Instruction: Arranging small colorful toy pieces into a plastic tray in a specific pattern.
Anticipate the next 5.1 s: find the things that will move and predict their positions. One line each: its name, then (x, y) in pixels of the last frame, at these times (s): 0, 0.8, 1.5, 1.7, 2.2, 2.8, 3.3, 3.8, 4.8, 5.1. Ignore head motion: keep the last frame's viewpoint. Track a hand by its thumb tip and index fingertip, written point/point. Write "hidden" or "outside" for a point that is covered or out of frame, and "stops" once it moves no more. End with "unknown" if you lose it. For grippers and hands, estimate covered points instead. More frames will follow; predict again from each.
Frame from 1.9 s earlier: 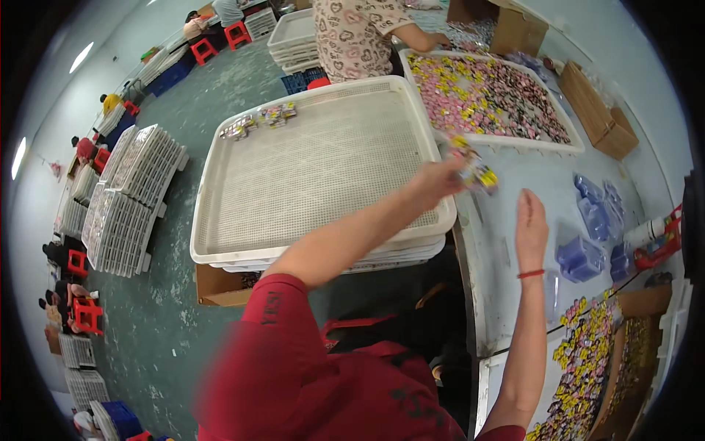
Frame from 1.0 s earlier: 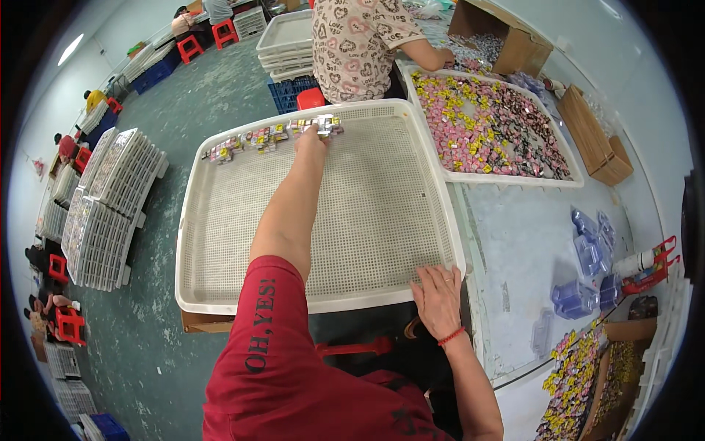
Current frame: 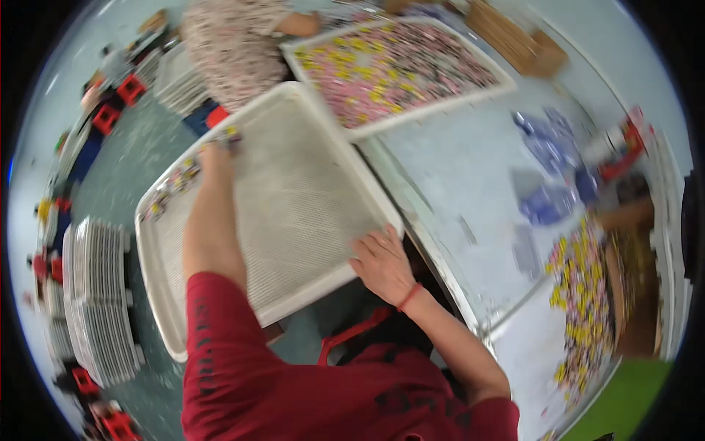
clear blister tray filled with toy pieces: (221, 141) (238, 139) stops
clear T-shaped blister tray: (525, 251) (525, 251) (525, 251) (532, 240) (536, 249) (538, 311) (518, 367) (508, 363) stops
left hand: (221, 149)/(214, 146) (510, 265)/(512, 260) (509, 253)/(509, 248) (503, 237)/(504, 233) (512, 241)/(509, 235) (527, 310)/(532, 309) (520, 359)/(529, 355) (530, 353)/(539, 352) (535, 356)/(541, 353) (536, 348)/(542, 347)
right hand: (352, 262)/(352, 243) (435, 327)/(441, 315) (448, 352)/(453, 343) (444, 354)/(449, 344) (446, 358)/(451, 350) (563, 374)/(571, 376) (547, 396)/(552, 390) (530, 381)/(538, 379) (536, 378)/(543, 376) (538, 364)/(541, 365)

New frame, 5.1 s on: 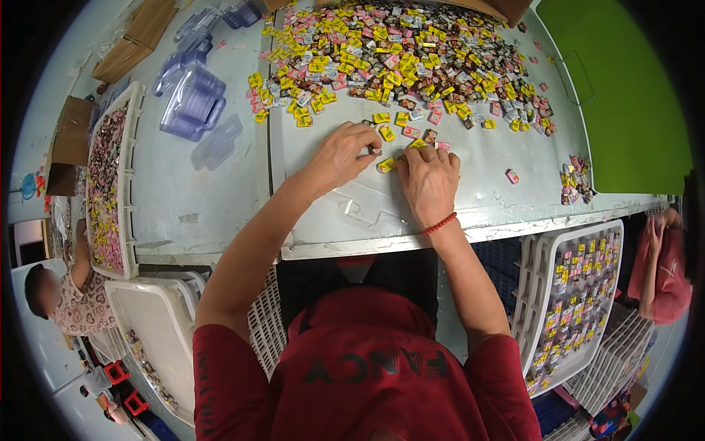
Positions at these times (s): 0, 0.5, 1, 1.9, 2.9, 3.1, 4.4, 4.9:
clear T-shaped blister tray: (367, 206) (367, 206) (367, 206) (367, 206) (368, 198) (372, 194) (382, 191) (382, 191)
left hand: (372, 158)/(373, 149) (369, 170)/(375, 156) (386, 185)/(394, 168) (350, 197)/(351, 183) (361, 223)/(362, 185) (361, 223)/(359, 183) (408, 165)/(415, 146) (420, 155)/(420, 141)
right hand: (402, 161)/(409, 156) (413, 180)/(412, 162) (423, 193)/(427, 177) (376, 209)/(375, 194) (385, 205)/(376, 189) (376, 199)/(371, 182) (451, 175)/(457, 159) (454, 177)/(460, 164)

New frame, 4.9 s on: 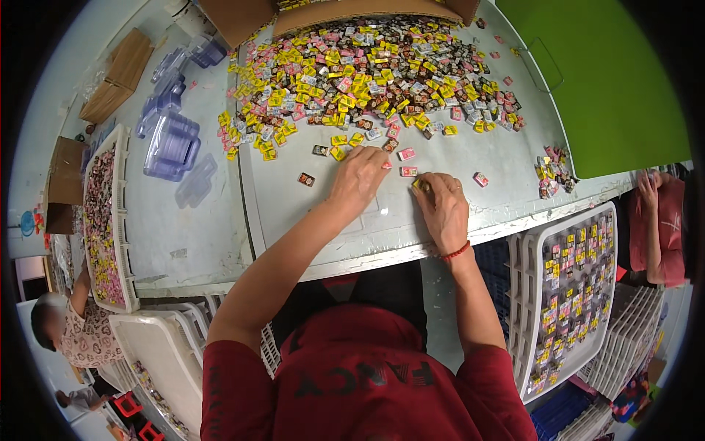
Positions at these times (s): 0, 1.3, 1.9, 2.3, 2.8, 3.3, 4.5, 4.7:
small yellow toy piece: hidden hidden hidden (314, 181) (387, 215) (416, 203) hidden hidden
left hand: (386, 172)/(383, 158) (363, 213)/(361, 200) (361, 215)/(356, 196) (321, 194)/(311, 181) (367, 236)/(353, 203) (371, 227)/(369, 200) (362, 227)/(361, 210) (360, 227)/(363, 209)
right hand: (421, 188)/(425, 175) (380, 207)/(377, 198) (379, 209)/(375, 197) (380, 206)/(373, 192) (386, 218)/(385, 201) (416, 205)/(418, 191) (436, 154)/(438, 142) (432, 139)/(433, 129)

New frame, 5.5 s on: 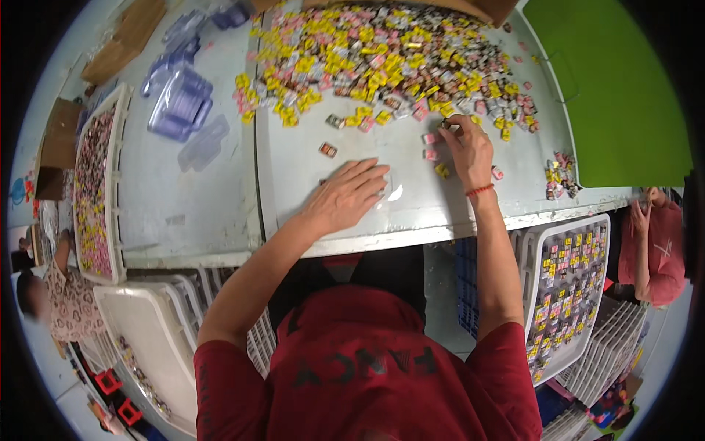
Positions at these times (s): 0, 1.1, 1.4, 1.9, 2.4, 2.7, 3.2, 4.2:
small brown toy piece: (328, 150) (328, 150) (329, 151) (343, 144) (356, 137) (368, 128) hidden hidden
left hand: (375, 200)/(382, 185) (378, 196)/(381, 186) (327, 153)/(319, 144) (354, 141)/(348, 129) (358, 148)/(361, 129) (370, 136)/(373, 117) (390, 147)/(402, 130) (383, 151)/(385, 139)
right hand: (443, 133)/(448, 126) (396, 197)/(396, 181) (387, 131)/(390, 119) (394, 139)/(392, 124) (404, 146)/(399, 133) (404, 140)/(402, 126) (408, 147)/(406, 133) (403, 165)/(404, 152)

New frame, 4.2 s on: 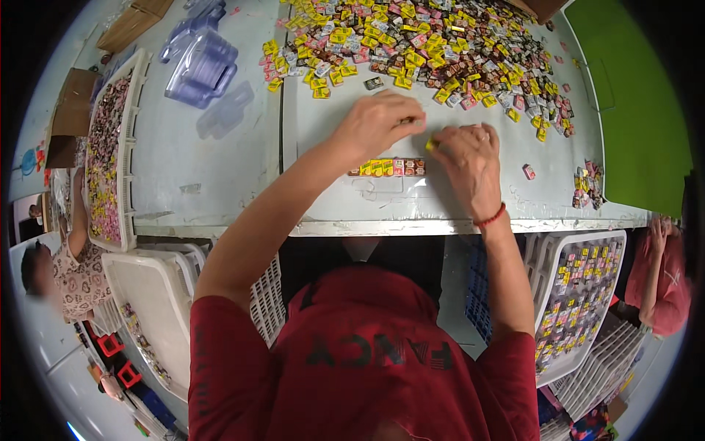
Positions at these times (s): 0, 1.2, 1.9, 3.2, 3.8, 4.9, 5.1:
clear T-shaped blister tray: (388, 172) (388, 172) (388, 172) (376, 169) stops
left hand: (418, 133)/(421, 121) (379, 193)/(388, 183) (388, 232)/(387, 181) (367, 178)/(367, 154) (366, 171)/(364, 156) (358, 146)/(356, 134) (371, 147)/(367, 142)
right hand: (438, 150)/(440, 138) (403, 193)/(405, 183) (409, 199)/(409, 181) (385, 178)/(388, 150) (385, 176)/(384, 155) (431, 174)/(435, 152) (425, 167)/(429, 145)

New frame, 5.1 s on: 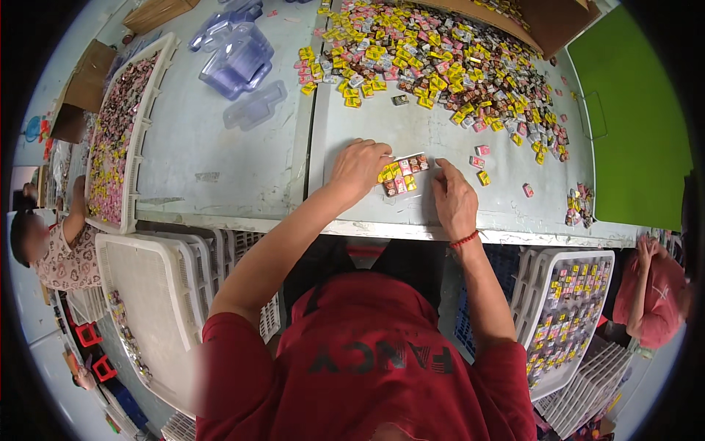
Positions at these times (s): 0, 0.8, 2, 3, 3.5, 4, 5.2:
clear T-shaped blister tray: (401, 174) (220, 158) (203, 164) stops
clear T-shaped blister tray: (254, 106) (254, 106) (267, 109) (266, 100) (262, 104) (260, 110) (420, 172)
left hand: (389, 157)/(384, 153) (210, 147)/(209, 149) (268, 102)/(265, 98) (260, 91)/(256, 93) (266, 95)/(265, 91) (258, 88)/(252, 90) (432, 160)/(430, 150)
right hand: (435, 180)/(440, 160) (438, 179)/(438, 164) (432, 186)/(431, 172) (428, 186)/(428, 173) (427, 188)/(426, 175) (423, 188)/(423, 173) (486, 164)/(486, 152)

